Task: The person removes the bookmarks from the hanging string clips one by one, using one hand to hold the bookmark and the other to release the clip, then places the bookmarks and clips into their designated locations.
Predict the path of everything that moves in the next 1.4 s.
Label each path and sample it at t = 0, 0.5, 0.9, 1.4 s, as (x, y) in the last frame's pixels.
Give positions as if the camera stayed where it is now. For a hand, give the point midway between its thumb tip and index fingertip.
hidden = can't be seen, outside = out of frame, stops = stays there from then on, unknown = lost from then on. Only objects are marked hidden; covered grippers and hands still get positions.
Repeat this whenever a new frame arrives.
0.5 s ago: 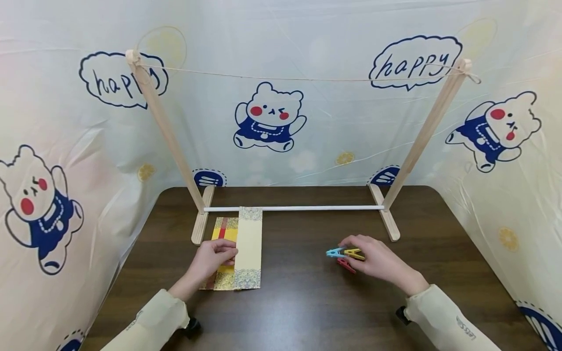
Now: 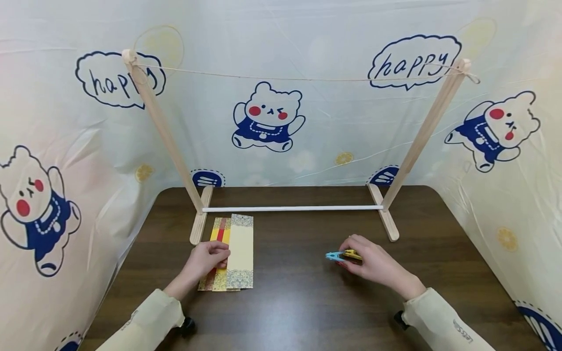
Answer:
right hand: (334, 260) (333, 263) (333, 267) (333, 273)

